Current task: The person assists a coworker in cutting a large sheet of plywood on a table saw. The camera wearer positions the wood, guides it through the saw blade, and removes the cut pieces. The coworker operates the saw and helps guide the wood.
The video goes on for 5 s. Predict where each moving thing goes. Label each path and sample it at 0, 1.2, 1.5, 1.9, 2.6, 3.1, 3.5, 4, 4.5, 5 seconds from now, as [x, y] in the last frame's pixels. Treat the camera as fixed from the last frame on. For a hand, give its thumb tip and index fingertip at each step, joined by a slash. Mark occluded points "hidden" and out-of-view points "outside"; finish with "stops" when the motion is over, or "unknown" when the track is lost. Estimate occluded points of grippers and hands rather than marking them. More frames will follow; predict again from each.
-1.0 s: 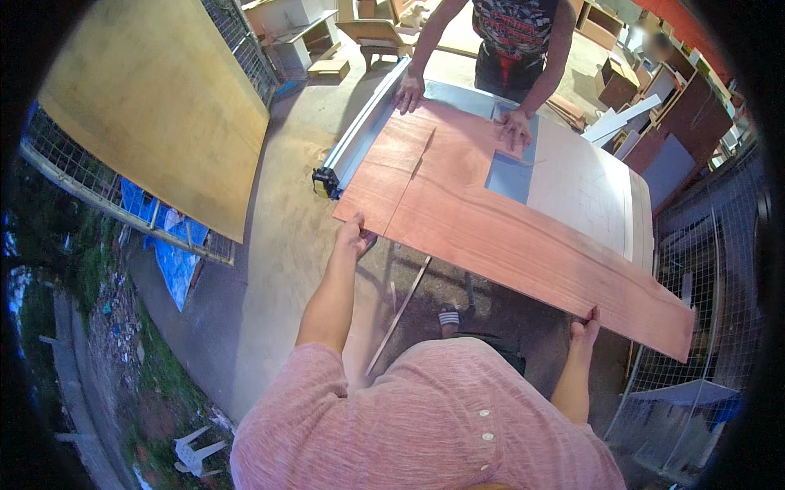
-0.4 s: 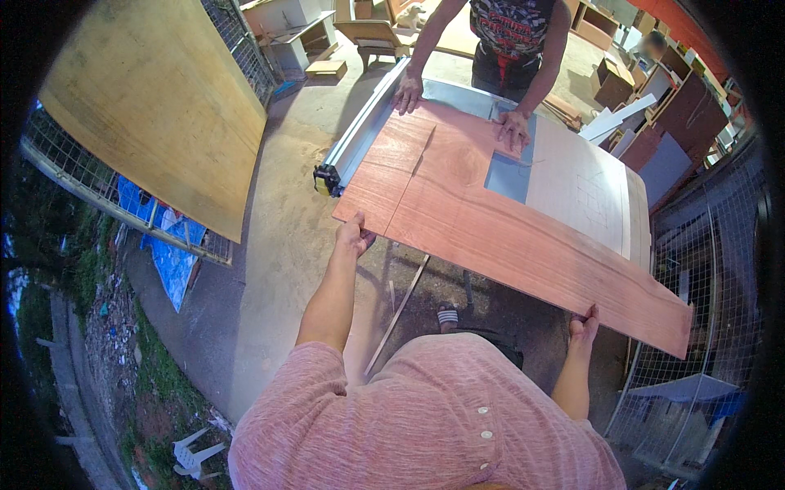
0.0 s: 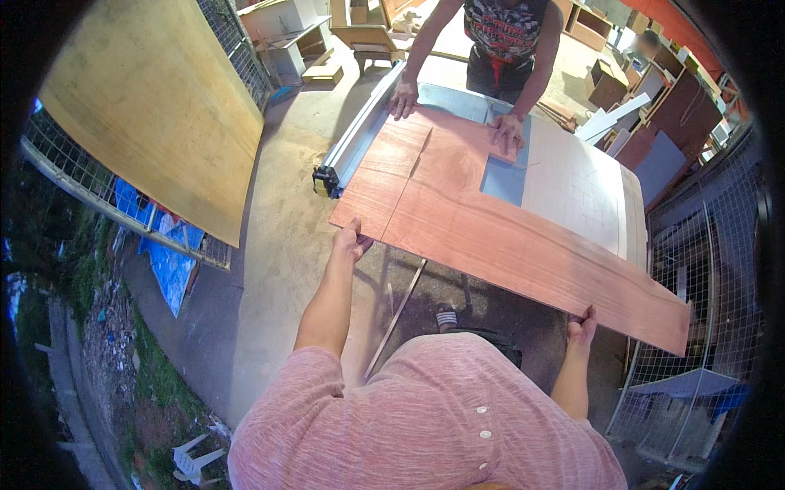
large notched reddish plywood sheet: [504, 238] [502, 246] [503, 248] [499, 249] [500, 261] [495, 261] [498, 263] [498, 262] [503, 265] [502, 272]
small rectangular plywood piece: [379, 176] [375, 182] [376, 183] [371, 184] [377, 182] [370, 180] [370, 185] [370, 184] [375, 188] [373, 192]
left hand: [356, 217]/[361, 218] [354, 225]/[358, 226] [353, 227]/[357, 227] [352, 228]/[357, 229] [338, 232]/[344, 232] [339, 234]/[345, 232] [341, 236]/[348, 235] [343, 235]/[348, 236] [357, 239]/[363, 239] [364, 248]/[369, 245]
right hand: [593, 305]/[590, 297] [592, 313]/[590, 305] [591, 314]/[589, 306] [591, 316]/[588, 308] [602, 329]/[598, 317] [598, 328]/[596, 318] [601, 328]/[599, 318] [601, 329]/[598, 318] [601, 330]/[598, 319] [601, 339]/[598, 328]

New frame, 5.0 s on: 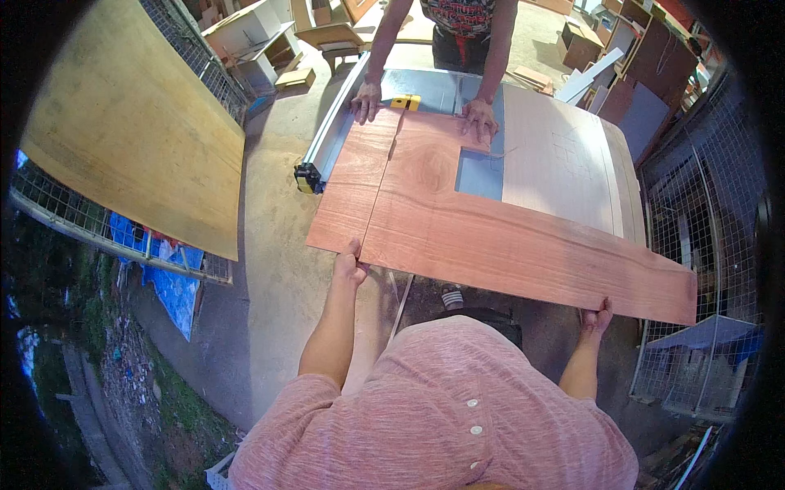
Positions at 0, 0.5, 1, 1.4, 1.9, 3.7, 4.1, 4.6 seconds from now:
large notched reddish plywood sheet: [494, 241] [494, 243] [496, 240] [497, 237] [494, 233] [551, 188] stops
small rectangular plywood piece: [353, 183] [352, 186] [344, 209] [339, 229] [331, 255] [362, 377] [376, 364] [378, 366]
left hand: [353, 238]/[359, 235] [351, 247]/[355, 245] [344, 277]/[349, 276] [339, 298]/[344, 296] [329, 330]/[330, 322] [350, 407]/[352, 406] [360, 391]/[362, 393] [366, 399]/[368, 399]
right hand: [606, 296]/[602, 286] [605, 298]/[601, 288] [606, 297]/[602, 286] [607, 295]/[603, 285] [608, 294]/[601, 283] [620, 239]/[622, 240] [620, 256]/[638, 264] [501, 309]/[495, 290]

